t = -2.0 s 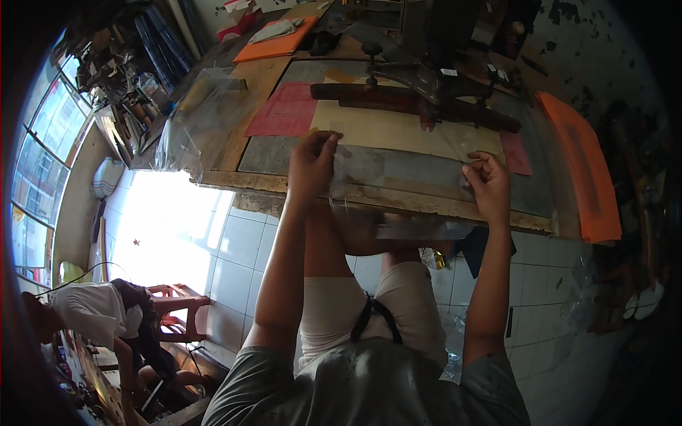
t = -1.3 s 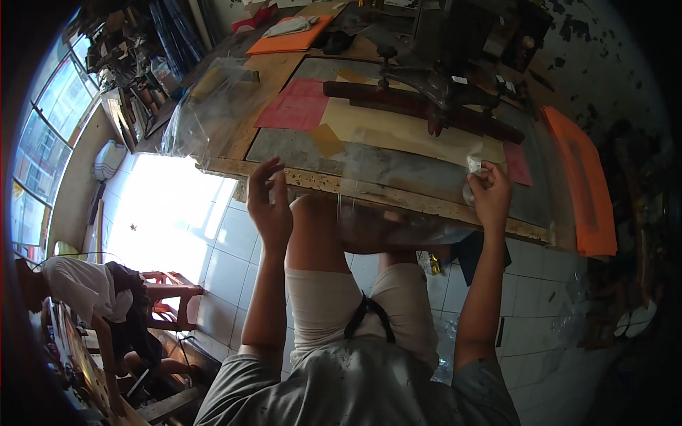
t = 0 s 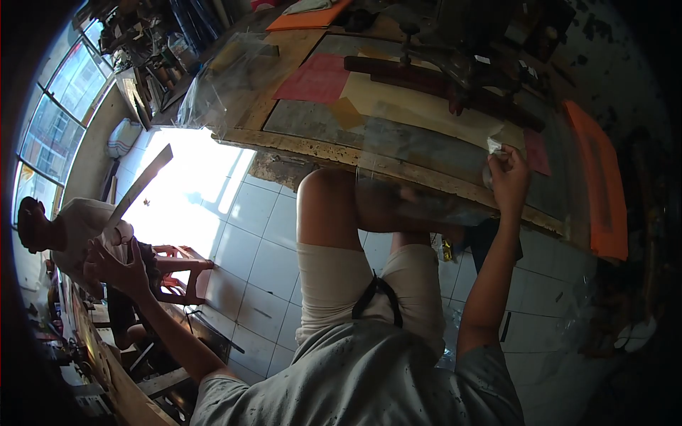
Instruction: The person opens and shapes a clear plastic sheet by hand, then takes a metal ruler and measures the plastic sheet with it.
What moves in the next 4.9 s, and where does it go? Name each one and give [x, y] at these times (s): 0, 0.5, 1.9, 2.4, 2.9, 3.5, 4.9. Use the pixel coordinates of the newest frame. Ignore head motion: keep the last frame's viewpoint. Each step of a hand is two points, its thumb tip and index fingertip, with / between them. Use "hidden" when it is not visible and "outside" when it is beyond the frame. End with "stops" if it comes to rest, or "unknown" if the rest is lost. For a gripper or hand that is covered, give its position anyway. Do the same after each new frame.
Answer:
clear plastic sheet: [421, 177] [423, 174] [432, 173] [428, 174] [428, 176] [426, 171] [420, 156]
long metal ruler: [134, 194] [257, 167] [507, 144] [557, 236] [573, 272] [575, 246] [472, 161]
left hand: [124, 238]/[97, 235] [182, 203]/[161, 174] [449, 196]/[441, 204] [418, 168]/[422, 159] [386, 152]/[377, 137] [374, 141]/[359, 110] [378, 117]/[388, 115]
right hand: [491, 157]/[497, 147] [491, 156]/[497, 148] [500, 163]/[491, 165] [576, 227]/[578, 216] [575, 258]/[583, 245] [566, 254]/[576, 245] [490, 185]/[486, 156]

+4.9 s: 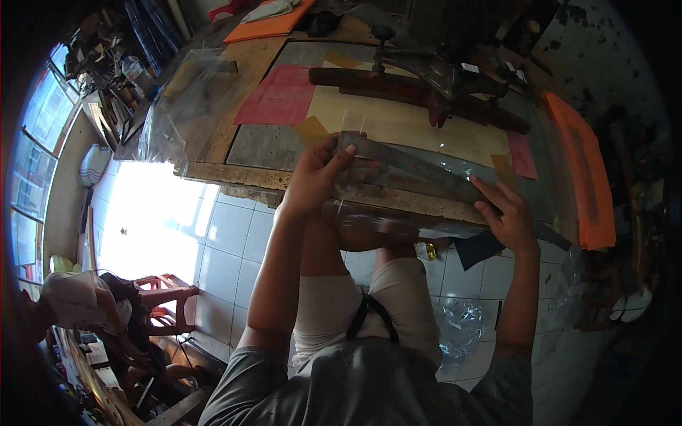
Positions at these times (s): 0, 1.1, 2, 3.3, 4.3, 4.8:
clear plastic sheet: [403, 183] [418, 186] [418, 180] [419, 193] [423, 179] [431, 176]
long metal ruler: [460, 185] [471, 171] [487, 171] [515, 191] [505, 165] [510, 132]
left hand: [353, 145]/[363, 138] [337, 143]/[346, 133] [309, 99]/[322, 90] [269, 98]/[289, 93] [316, 98]/[334, 93] [339, 149]/[344, 119]
right hand: [479, 205]/[474, 176] [499, 199]/[510, 170] [505, 194]/[506, 185] [540, 226]/[528, 209] [536, 193]/[527, 184] [544, 183]/[537, 174]

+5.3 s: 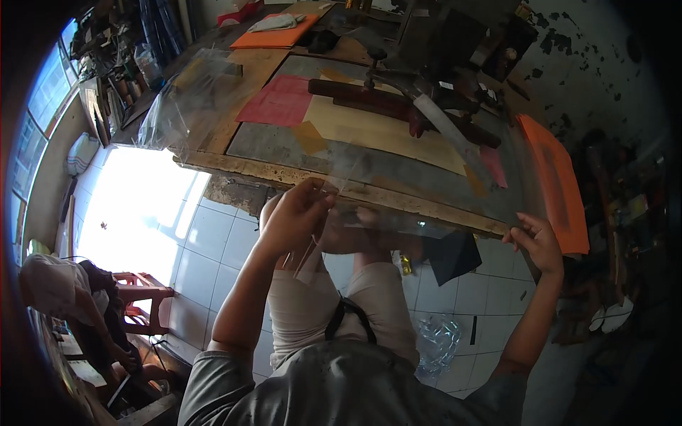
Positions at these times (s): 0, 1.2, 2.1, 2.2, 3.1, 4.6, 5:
clear plastic sheet: [368, 224] [343, 227] [336, 225] [337, 225] [344, 226] [351, 223] [352, 225]
long metal ruler: [496, 192] [386, 249] [376, 250] [376, 249] [384, 252] [402, 256] [403, 256]
left hand: [329, 196]/[332, 188] [277, 230]/[279, 205] [293, 224]/[298, 209] [294, 223]/[296, 209] [291, 221]/[281, 206] stops
right hand: [515, 227]/[510, 211] [423, 261]/[420, 252] [407, 262]/[413, 258] [408, 262]/[413, 255] [414, 268]/[407, 256] [417, 269]/[415, 266] [417, 270]/[415, 267]

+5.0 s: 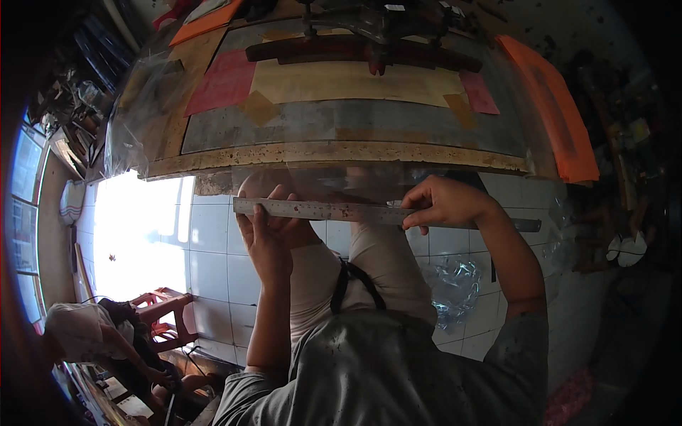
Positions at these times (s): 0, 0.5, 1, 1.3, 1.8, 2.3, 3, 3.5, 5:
clear plastic sheet: [322, 192] [322, 192] [314, 195] [311, 196] [301, 195] [301, 193] [309, 193] [320, 194] [327, 182]
long metal ruler: [389, 215] [389, 216] [379, 219] [372, 216] [357, 216] [361, 215] [373, 217] [384, 222] [417, 150]
left hand: [255, 207]/[247, 192] [255, 207]/[246, 191] [251, 207]/[243, 190] [251, 206]/[243, 191] [247, 206]/[239, 189] [249, 206]/[241, 188] [253, 205]/[245, 188] [263, 204]/[255, 186] [311, 187]/[271, 167]
right hand: [408, 229]/[406, 224] [408, 228]/[406, 223] [402, 231]/[400, 223] [403, 231]/[403, 225] [399, 228]/[398, 222] [398, 230]/[400, 225] [405, 229]/[404, 224] [417, 235]/[414, 226] [415, 179]/[428, 151]

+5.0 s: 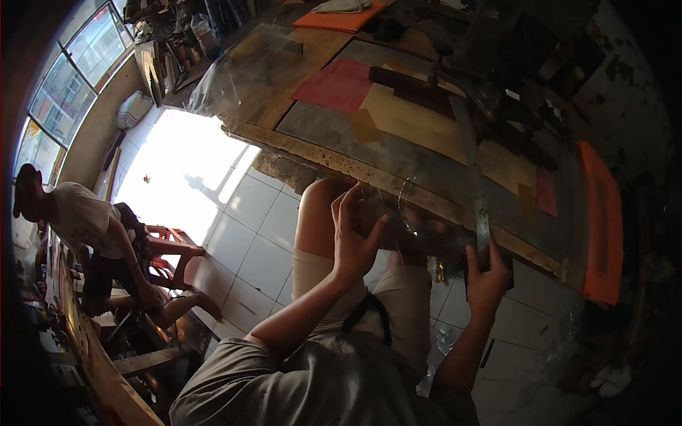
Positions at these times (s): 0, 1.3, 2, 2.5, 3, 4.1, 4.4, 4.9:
clear plastic sheet: [400, 218] [428, 242] [422, 257] [432, 256] [428, 251] [437, 247] [443, 250] [452, 250]
long metal ruler: [482, 224] [523, 265] [532, 269] [525, 270] [523, 264] [528, 252] [541, 255] [546, 236]
left hand: [384, 217]/[358, 184] [388, 236]/[389, 259] [388, 240]/[401, 247] [378, 215]/[395, 238] [379, 206]/[382, 223] [388, 193]/[387, 213] [379, 198]/[374, 228] [419, 243]/[421, 257]
right hand: [470, 247]/[489, 228] [505, 267]/[512, 265] [517, 260]/[529, 251] [502, 273]/[509, 267] [502, 271]/[496, 266] [509, 263]/[500, 266] [520, 261]/[509, 272] [534, 246]/[531, 256]

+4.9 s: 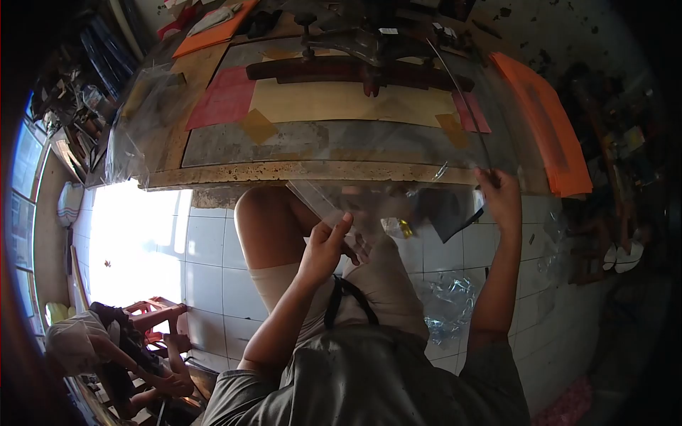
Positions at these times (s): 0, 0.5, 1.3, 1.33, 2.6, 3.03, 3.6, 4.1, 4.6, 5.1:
clear plastic sheet: [389, 208] [381, 207] [381, 197] [381, 197] [381, 199] [387, 196] [394, 196] [397, 196] [399, 195] [386, 191]
long metal ruler: [485, 154] [476, 219] [436, 231] [436, 230] [424, 230] [428, 237] [438, 236] stops
left hand: [350, 216]/[359, 228] [360, 190]/[385, 190] [368, 198]/[376, 181] [369, 198]/[377, 181] [357, 210]/[361, 194] [353, 209]/[355, 195] [343, 207]/[344, 190] [337, 206]/[336, 188] stops
right hand: [476, 170]/[478, 180] [486, 247]/[486, 243] [449, 255]/[462, 241] [450, 255]/[463, 240] [443, 253]/[458, 238] [461, 261]/[454, 220] [462, 256]/[447, 245] [462, 251]/[455, 249] stops

